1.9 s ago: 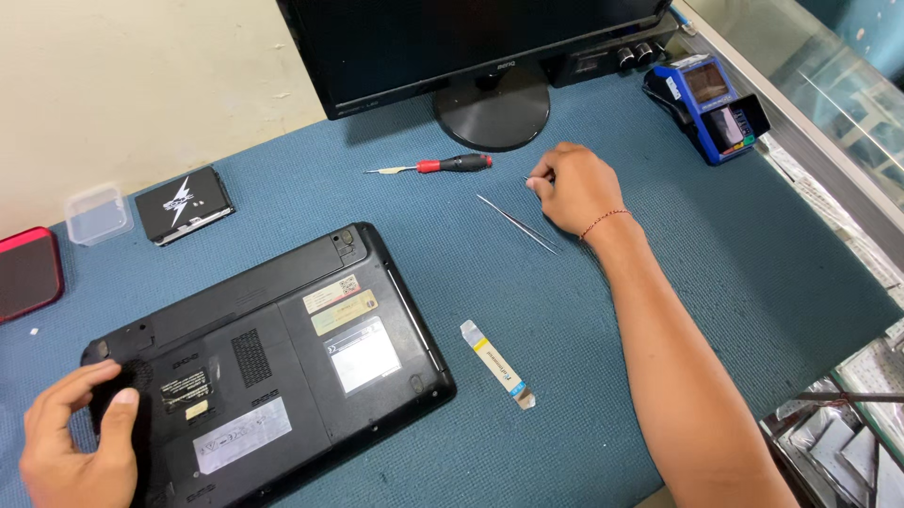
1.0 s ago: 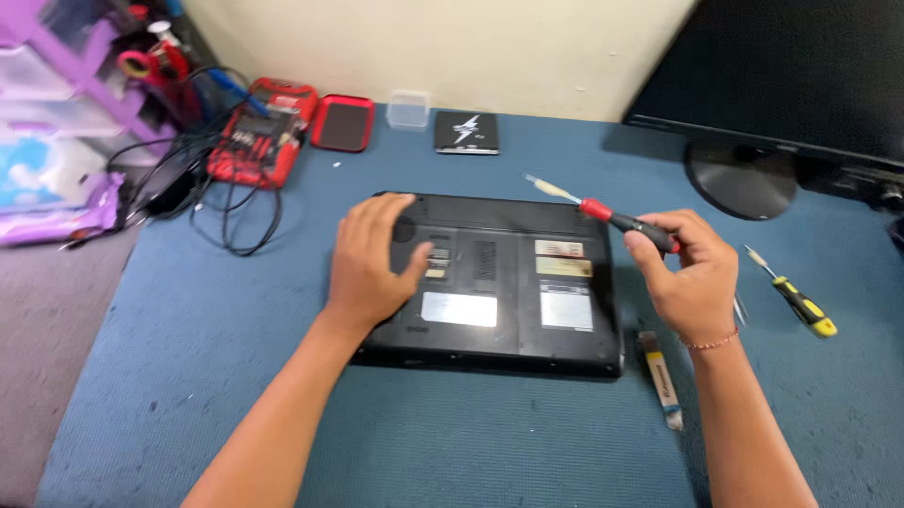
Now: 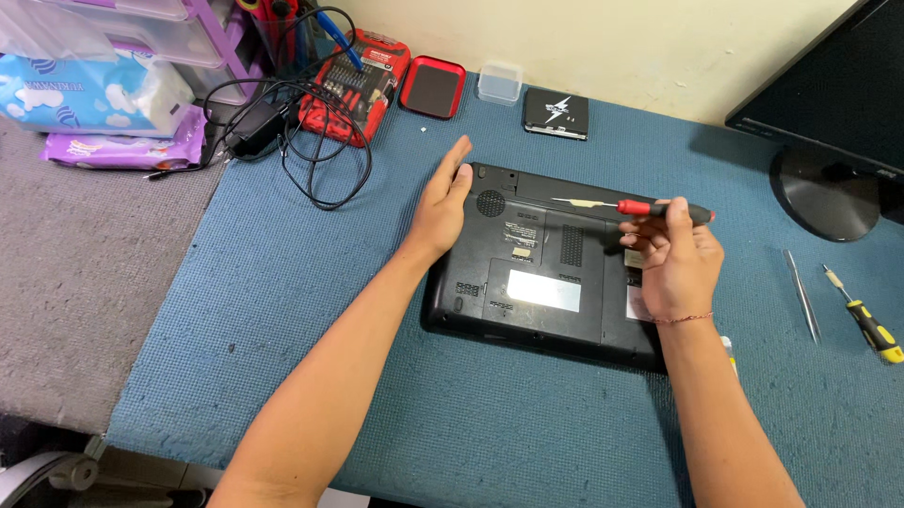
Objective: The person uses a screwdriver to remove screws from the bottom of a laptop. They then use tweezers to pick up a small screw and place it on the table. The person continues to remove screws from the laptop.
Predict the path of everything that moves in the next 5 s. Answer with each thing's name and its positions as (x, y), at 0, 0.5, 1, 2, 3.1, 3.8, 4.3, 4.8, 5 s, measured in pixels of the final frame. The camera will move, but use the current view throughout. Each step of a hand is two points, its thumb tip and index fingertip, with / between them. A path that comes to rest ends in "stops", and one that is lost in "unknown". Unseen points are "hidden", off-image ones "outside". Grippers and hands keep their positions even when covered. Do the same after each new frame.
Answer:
red and black screwdriver: (640, 209) (622, 190) (521, 145) (494, 140) (502, 138) (498, 129) (500, 122) (494, 143) (499, 130)
black laptop: (562, 268) (592, 282) (601, 285) stops
left hand: (464, 169)/(462, 139) (451, 193)/(461, 166) (440, 167)/(461, 145) (456, 166)/(487, 168) (529, 102)/(514, 96) (522, 92)/(530, 83) (536, 87)/(534, 22) (526, 103)/(497, 104) (547, 110)/(484, 100)
right hand: (675, 201)/(655, 203) (650, 169)/(639, 173) (514, 122)/(526, 104) (472, 140)/(489, 120) (472, 160)/(494, 131) (497, 142)/(480, 120) (493, 143)/(505, 96) (468, 172)/(490, 135) (479, 163)/(489, 121)

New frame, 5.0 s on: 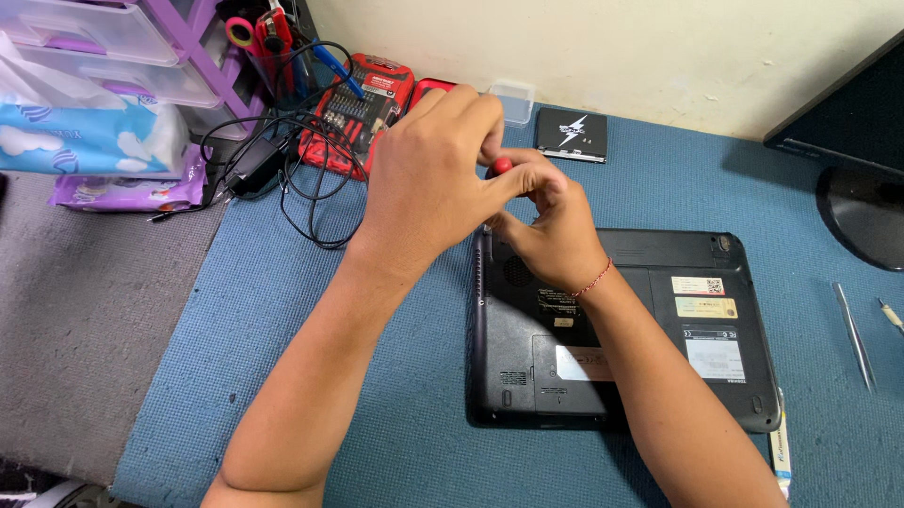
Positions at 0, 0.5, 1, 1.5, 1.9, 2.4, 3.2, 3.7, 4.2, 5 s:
red and black screwdriver: (500, 175) (498, 187) (494, 181) (500, 168) (499, 183) (488, 189) (623, 109) (651, 107) (625, 123) (504, 255)
small screw: hidden hidden hidden hidden hidden hidden (506, 176) (520, 156) hidden hidden
left hand: (548, 166)/(475, 160) (519, 157)/(520, 149) (504, 154)/(529, 122) (511, 152)/(520, 108) (527, 157)/(487, 152) (515, 158)/(510, 131) (475, 172)/(500, 162) (509, 158)/(510, 156) (516, 132)/(511, 135) (463, 197)/(470, 190)
right hand: (479, 211)/(488, 167) (470, 210)/(490, 183) (499, 197)/(500, 148) (494, 193)/(504, 142) (471, 216)/(489, 192) (470, 215)/(486, 176) (615, 122)/(647, 71) (657, 106)/(685, 86) (627, 127)/(660, 90) (490, 274)/(512, 234)

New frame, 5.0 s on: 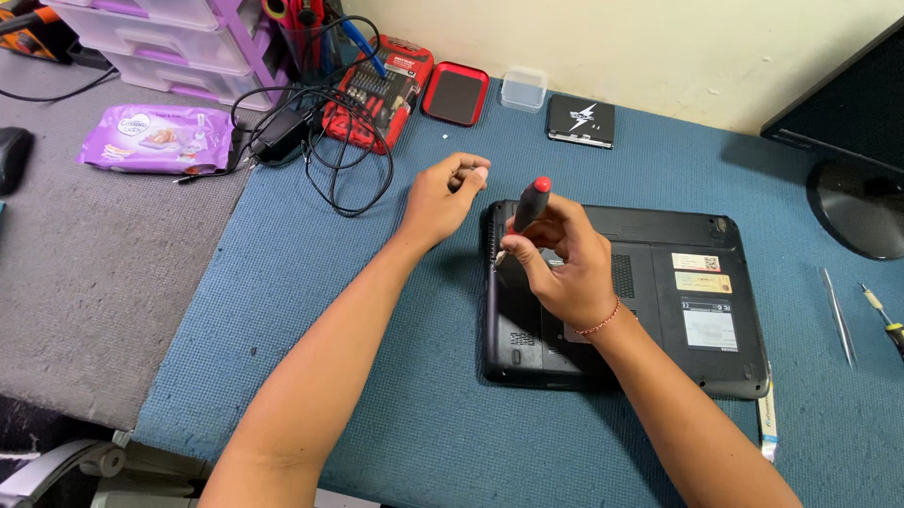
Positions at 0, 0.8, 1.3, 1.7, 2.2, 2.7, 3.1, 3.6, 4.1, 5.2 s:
red and black screwdriver: (523, 220) (523, 230) (502, 252) (513, 220) (503, 239) (517, 225) (511, 233) (512, 231) (516, 241) (512, 244)
left hand: (480, 173)/(487, 167) (536, 220)/(566, 214) (523, 240)/(540, 237) (550, 218)/(496, 212) (497, 235)/(537, 236) (550, 217)/(501, 215) (543, 250)/(559, 203) (553, 236)/(498, 217) (523, 231)/(590, 211) (522, 220)/(553, 210)
right hand: (509, 237)/(531, 200) (481, 254)/(514, 240) (492, 259)/(500, 246) (475, 278)/(497, 243) (500, 250)/(501, 219) (485, 259)/(510, 243) (522, 253)/(508, 245) (473, 292)/(498, 231) (517, 252)/(529, 228) (513, 253)/(504, 222)

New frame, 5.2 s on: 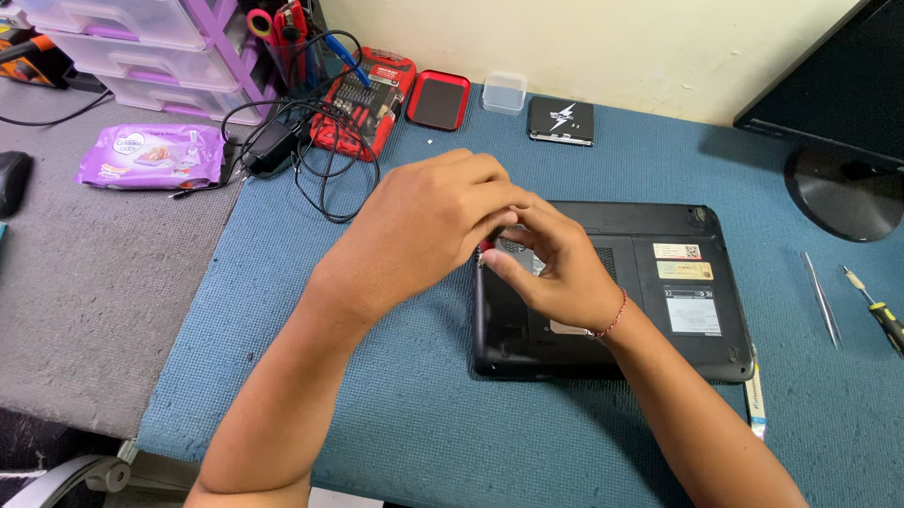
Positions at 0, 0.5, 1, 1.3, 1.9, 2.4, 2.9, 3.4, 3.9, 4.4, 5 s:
red and black screwdriver: (490, 240) (498, 220) (496, 218) (493, 224) (510, 211) (643, 165) (502, 217) stops
left hand: (496, 216)/(524, 206) (541, 232)/(517, 192) (533, 227)/(483, 209) (516, 258)/(530, 198) (496, 162)/(470, 188) (505, 236)/(509, 210) (461, 208)/(463, 193) (462, 206)/(460, 205) (460, 207)/(457, 210) (482, 225)/(488, 198) (534, 235)/(473, 206)
right hand: (493, 249)/(483, 220) (492, 246)/(492, 211) (470, 265)/(489, 250) (493, 246)/(495, 204) (498, 238)/(504, 197) (635, 169)/(664, 120) (490, 238)/(501, 194) (489, 239)/(500, 197) (487, 242)/(497, 201) (488, 249)/(498, 205) (485, 253)/(500, 246)

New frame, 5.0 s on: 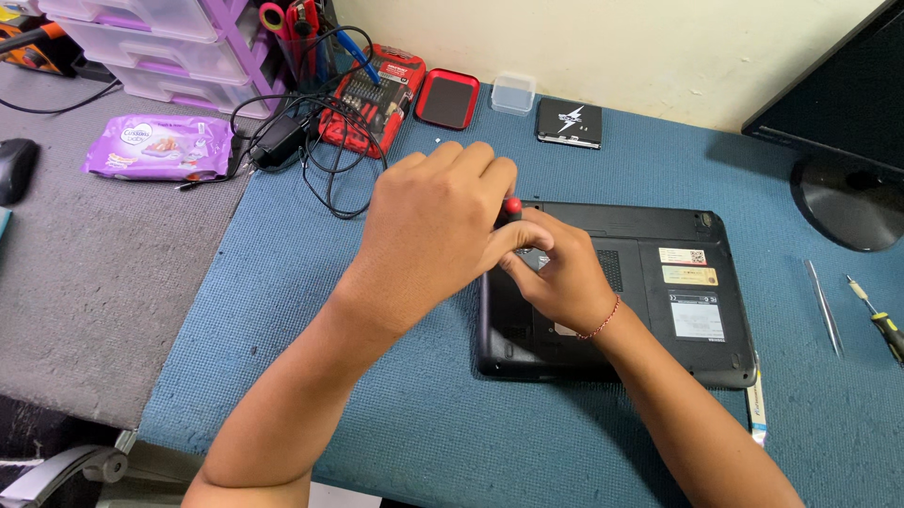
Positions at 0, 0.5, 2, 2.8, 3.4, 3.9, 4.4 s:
red and black screwdriver: (507, 216) (521, 210) (540, 204) (540, 206) (538, 210) (532, 213) (530, 213)
left hand: (545, 234)/(485, 204) (528, 197)/(491, 181) (480, 215)/(467, 215) (475, 217)/(466, 219) stops
right hand: (493, 251)/(509, 245) (501, 241)/(509, 217) (530, 212)/(538, 194) (529, 213)/(538, 194) (530, 215)/(533, 199) (516, 225)/(526, 207) (517, 222)/(525, 206)

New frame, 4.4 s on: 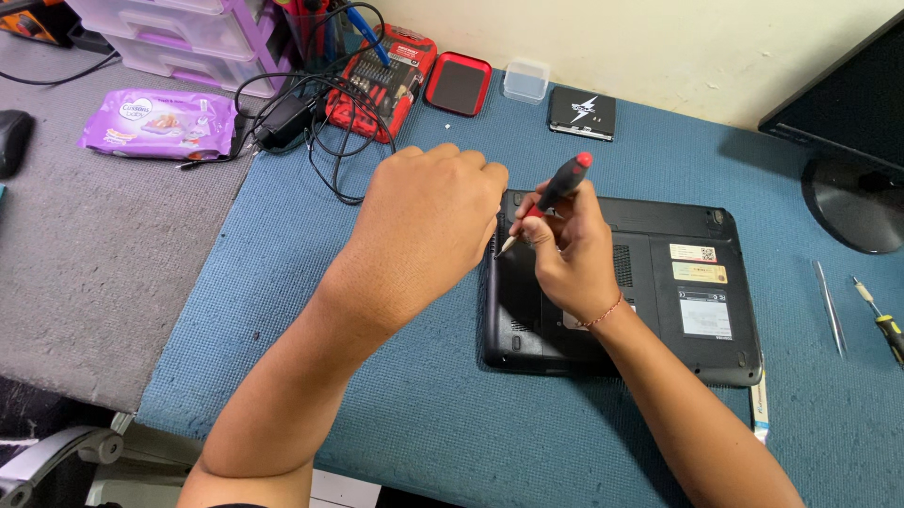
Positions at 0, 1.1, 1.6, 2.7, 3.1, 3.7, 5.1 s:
red and black screwdriver: (544, 205) (890, 332) (786, 324) stops
metal tweezers: (831, 308) (831, 308) (831, 308) (533, 229) (535, 233) (532, 233) (554, 225)
left hand: (487, 207)/(478, 206) (501, 262)/(500, 246) (500, 231)/(512, 221) (487, 210)/(494, 197) (490, 210)/(497, 201) (490, 212)/(497, 203) (489, 223)/(500, 210)
right hand: (531, 213)/(540, 197) (892, 324)/(903, 329) (815, 304)/(835, 279) (535, 231)/(525, 228) (533, 236)/(534, 234) (527, 234)/(526, 234) (550, 227)/(550, 227)

